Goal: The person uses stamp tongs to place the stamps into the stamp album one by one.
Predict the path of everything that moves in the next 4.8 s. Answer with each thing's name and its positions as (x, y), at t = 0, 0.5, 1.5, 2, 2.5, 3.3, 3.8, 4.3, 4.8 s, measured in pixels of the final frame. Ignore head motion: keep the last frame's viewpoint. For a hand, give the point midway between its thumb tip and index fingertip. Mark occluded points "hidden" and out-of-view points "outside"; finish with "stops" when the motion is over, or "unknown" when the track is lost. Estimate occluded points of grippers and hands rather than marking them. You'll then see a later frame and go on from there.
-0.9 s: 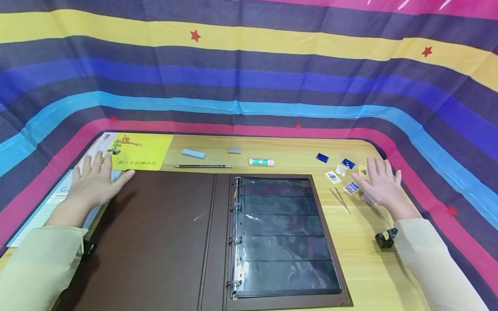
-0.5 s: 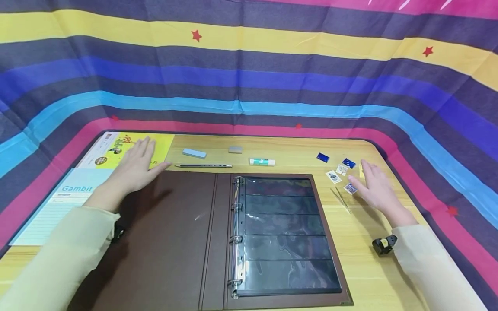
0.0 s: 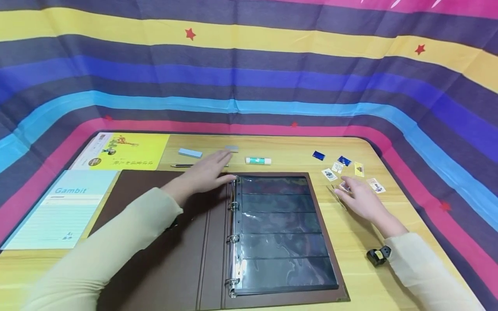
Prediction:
metal stamp tongs: (336, 195) (334, 193) (332, 193) (334, 190) (342, 167) (335, 169) (338, 164) (303, 154) (271, 159)
white stamp with dark green picture: (329, 175) (329, 175) (329, 175) (329, 175) (329, 175) (329, 175) (328, 171) (293, 161) (261, 166)
left hand: (231, 166) (246, 182) (244, 182) stops
right hand: (339, 185) (338, 200) (338, 200) (342, 197) (348, 170) (341, 169) (346, 164) (309, 155) (276, 161)

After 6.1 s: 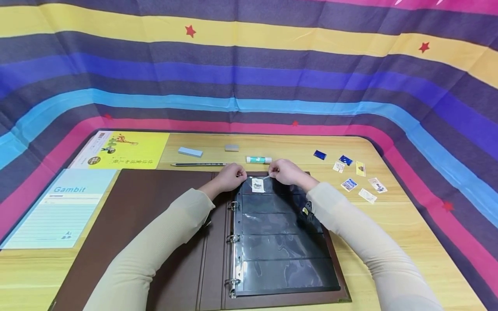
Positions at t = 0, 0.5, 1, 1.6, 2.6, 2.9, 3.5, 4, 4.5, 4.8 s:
metal stamp tongs: (266, 176) (269, 174) (313, 167) (364, 185) (358, 181) (345, 165) (291, 159) (280, 166) (282, 175) (282, 176)
blue and white patterned stamp: (349, 185) (349, 185) (349, 185) (349, 185) (346, 185) (331, 171) (280, 166) (271, 174) (274, 183) (275, 185)
right hand: (271, 176) (271, 173) (317, 169) (372, 188) (367, 184) (351, 169) (296, 160) (285, 167) (286, 175) (286, 176)

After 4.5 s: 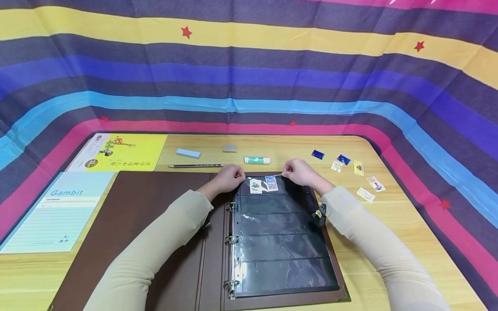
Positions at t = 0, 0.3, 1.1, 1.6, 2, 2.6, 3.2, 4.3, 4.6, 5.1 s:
metal stamp tongs: (280, 175) (280, 176) (301, 166) (368, 188) (381, 197) (379, 196) (324, 163) (301, 175) stops
pale cream stamp: (366, 194) (366, 194) (366, 194) (366, 194) (366, 194) (364, 194) (309, 166) (289, 181) stops
right hand: (283, 175) (284, 176) (306, 167) (375, 190) (389, 203) (390, 201) (330, 165) (307, 176) (307, 176) (305, 171)

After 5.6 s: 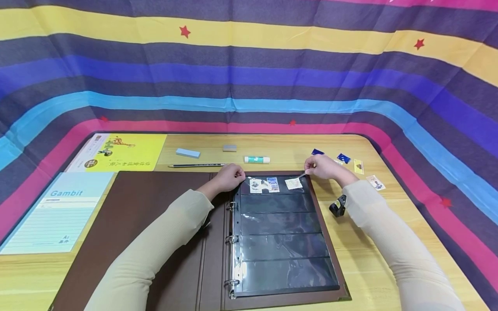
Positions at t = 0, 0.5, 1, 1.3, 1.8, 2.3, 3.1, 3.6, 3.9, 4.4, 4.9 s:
metal stamp tongs: (303, 175) (302, 176) (307, 167) (327, 172) (376, 182) (385, 190) (369, 180) (365, 171) (329, 164) (274, 176) (268, 178)
cream stamp with purple figure: (376, 182) (376, 182) (376, 182) (376, 182) (376, 182) (376, 182) (364, 186) (354, 179) (318, 171) (264, 183) (257, 185)
left hand: (241, 179) (241, 179) (246, 180) (247, 191) (243, 196) stops
right hand: (307, 172) (306, 174) (312, 166) (333, 171) (385, 184) (391, 195) (377, 182) (373, 172) (336, 164) (279, 177) (271, 180)

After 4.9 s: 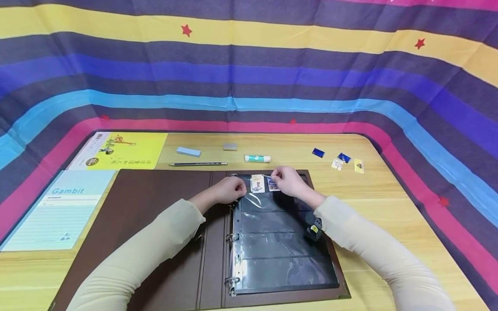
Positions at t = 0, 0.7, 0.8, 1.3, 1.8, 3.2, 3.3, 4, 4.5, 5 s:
metal stamp tongs: (268, 176) (268, 193) (268, 192) (271, 189) (315, 158) (346, 164) (346, 162) (295, 171) (285, 184) (287, 191)
cream stamp with purple figure: (258, 183) (259, 201) stops
small white patterned stamp: (337, 164) (337, 164) (337, 164) (337, 164) hidden (335, 166) (334, 164) (284, 177) (276, 192) (279, 200)
right hand: (272, 179) (273, 192) (273, 191) (275, 187) (320, 161) (354, 166) (354, 164) (301, 171) (290, 185) (291, 191)

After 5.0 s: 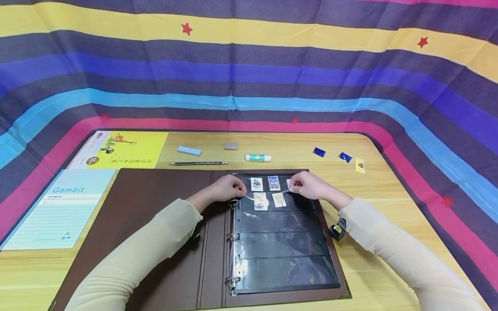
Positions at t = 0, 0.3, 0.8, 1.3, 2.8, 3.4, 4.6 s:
metal stamp tongs: (287, 191) (287, 192) (288, 190) (291, 187) (322, 162) (321, 155) (301, 177)
dark blue stamp: (319, 152) (319, 152) (319, 152) (319, 152) (315, 159) (315, 161) (292, 184)
right hand: (291, 191) (293, 191) (293, 189) (295, 184) (328, 162) (326, 156) (307, 178)

